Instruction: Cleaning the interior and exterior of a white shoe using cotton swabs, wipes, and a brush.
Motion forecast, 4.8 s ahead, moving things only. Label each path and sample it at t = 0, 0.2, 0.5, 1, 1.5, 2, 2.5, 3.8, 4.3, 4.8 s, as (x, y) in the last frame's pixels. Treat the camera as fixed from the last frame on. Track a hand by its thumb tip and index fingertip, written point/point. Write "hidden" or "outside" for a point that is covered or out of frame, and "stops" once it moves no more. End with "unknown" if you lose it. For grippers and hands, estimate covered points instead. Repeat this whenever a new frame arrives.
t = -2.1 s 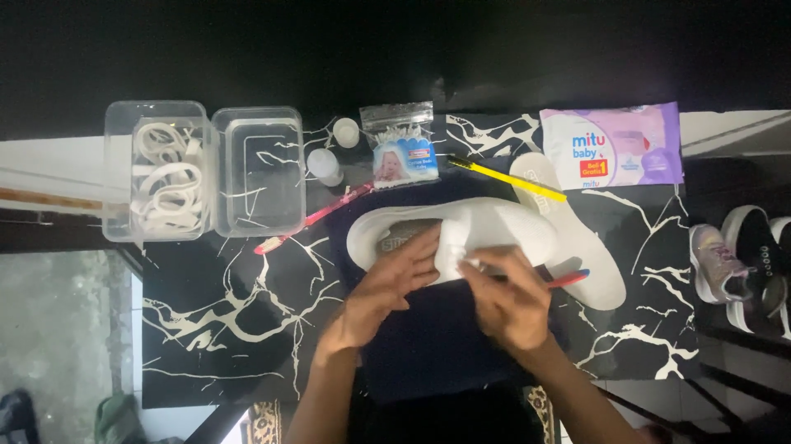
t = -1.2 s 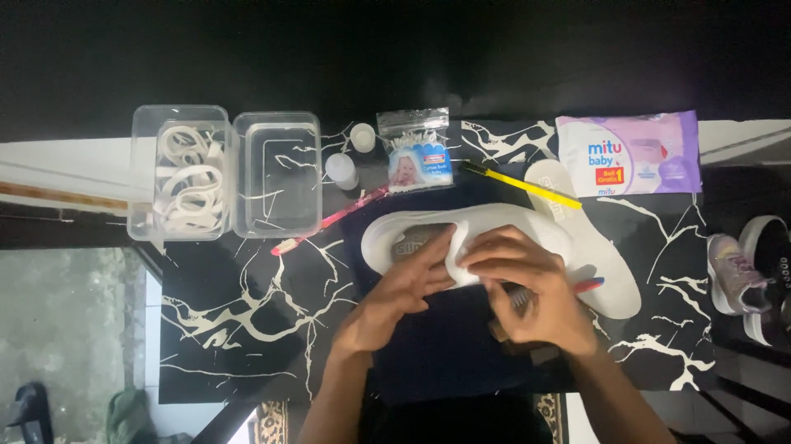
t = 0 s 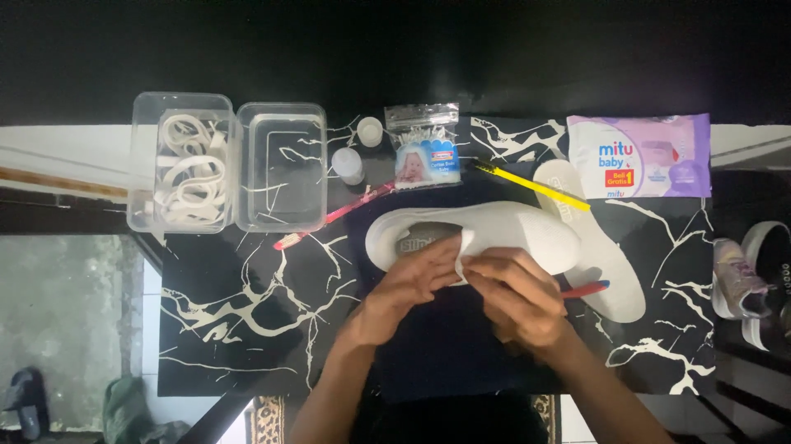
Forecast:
white slip-on shoe: (476, 237) (477, 232) (475, 231) (471, 243) (475, 242) (464, 232) (449, 241) (439, 242) (448, 271) (451, 266)
crumpled white wipe: (465, 261) (470, 256) (471, 253) (490, 219) (564, 224) (554, 251) (509, 202) stops
wooden shoe brush: (523, 329) (523, 329) (523, 329) (523, 329) (523, 329) (523, 329) (528, 326) (534, 159) (515, 142) (515, 142)
blue and red scrub brush: (571, 292) (571, 292) (571, 292) (571, 292) (571, 292) (571, 292) (560, 309) (578, 133) (585, 155) (585, 155)
left hand: (430, 301)/(467, 235) (434, 298)/(471, 226) (436, 298)/(468, 224) (437, 314)/(467, 244) (470, 278)/(457, 248) (466, 279)/(472, 291) (494, 309)/(489, 303) (471, 315)/(469, 294) (506, 339)/(507, 327) (526, 350)/(510, 332)
right hand: (474, 279)/(462, 279) (470, 296)/(464, 297) (474, 290)/(464, 290) (501, 228)/(489, 228) (585, 220)/(576, 222) (565, 249)/(561, 258) (552, 338)/(538, 296) (523, 208)/(564, 157) (567, 229)/(562, 203) (590, 258)/(605, 262)

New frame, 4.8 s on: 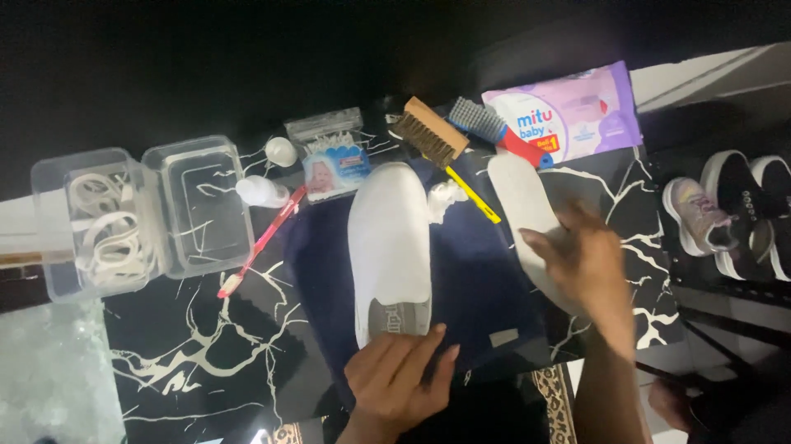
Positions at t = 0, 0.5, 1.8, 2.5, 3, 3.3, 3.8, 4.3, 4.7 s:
white slip-on shoe: (391, 269) (391, 274) (562, 239) (616, 240) (582, 241) stops
white insole: (534, 228) (557, 255) (647, 223) (628, 188) stops
wooden shoe brush: (430, 131) (430, 131) (430, 131) (430, 131) (430, 131) (424, 122) (385, 123) (382, 122) (399, 115)
blue and red scrub brush: (499, 132) (499, 132) (499, 132) (499, 132) (499, 132) (499, 132) (499, 132) (499, 132) (481, 123)
yellow toothbrush: (467, 190) (467, 190) (467, 190) (467, 190) (432, 164) (378, 249) (383, 255) (382, 252) (380, 249)
left hand: (458, 346)/(441, 331) (443, 368)/(400, 331) (631, 353)/(600, 331) (526, 290)/(528, 274) (400, 245)/(388, 218) (368, 212)/(390, 215) (381, 220)/(400, 221) (390, 226)/(406, 224) (388, 225)/(406, 224)
right hand: (526, 233)/(544, 233) (552, 292)/(553, 333) (664, 299)/(639, 263) (565, 252)/(558, 218) (449, 183)/(445, 168) (415, 146)/(425, 116) (401, 139)/(379, 111) (388, 122)/(380, 113) (457, 100)/(457, 93)

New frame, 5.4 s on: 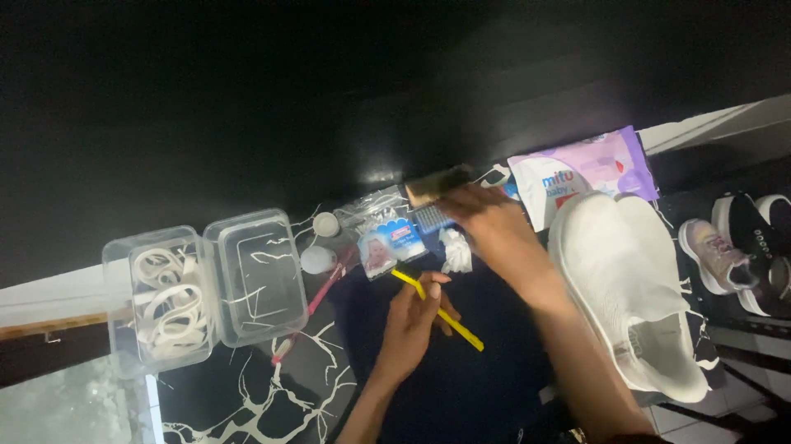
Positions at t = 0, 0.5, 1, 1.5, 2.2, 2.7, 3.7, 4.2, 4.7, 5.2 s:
yellow toothbrush: (436, 308) (404, 298) (332, 338) (295, 337) stops
small white plastic bottle: (318, 260) (318, 260) (318, 260) (318, 260) (313, 266) (310, 270) (302, 271) (374, 302) (316, 252) (308, 264)
white bottle cap: (325, 224) (325, 224) (325, 224) (312, 228) (317, 244) (321, 257) (309, 252) (390, 297) (311, 238) (308, 254)
bag of cotton swabs: (384, 233) (384, 233) (384, 233) (384, 233) (384, 233) (384, 233) (384, 233) (384, 233) (374, 235) (357, 204)
left hand: (439, 288)/(451, 281) (404, 291)/(423, 278) (330, 360)/(316, 349) (319, 355)/(297, 339) (325, 264)/(308, 258) (319, 273)/(313, 258) (326, 279)/(299, 254) (350, 304)/(360, 286) (330, 259)/(289, 223) (323, 273)/(275, 249)
right hand: (472, 222)/(436, 206) (441, 318)/(426, 277) (370, 322)/(339, 322) (331, 244)/(291, 228) (278, 289)/(272, 284) (295, 298)/(328, 276) (368, 298)/(358, 287) (374, 301)/(364, 294) (381, 252)/(383, 230) (345, 247)/(341, 200)

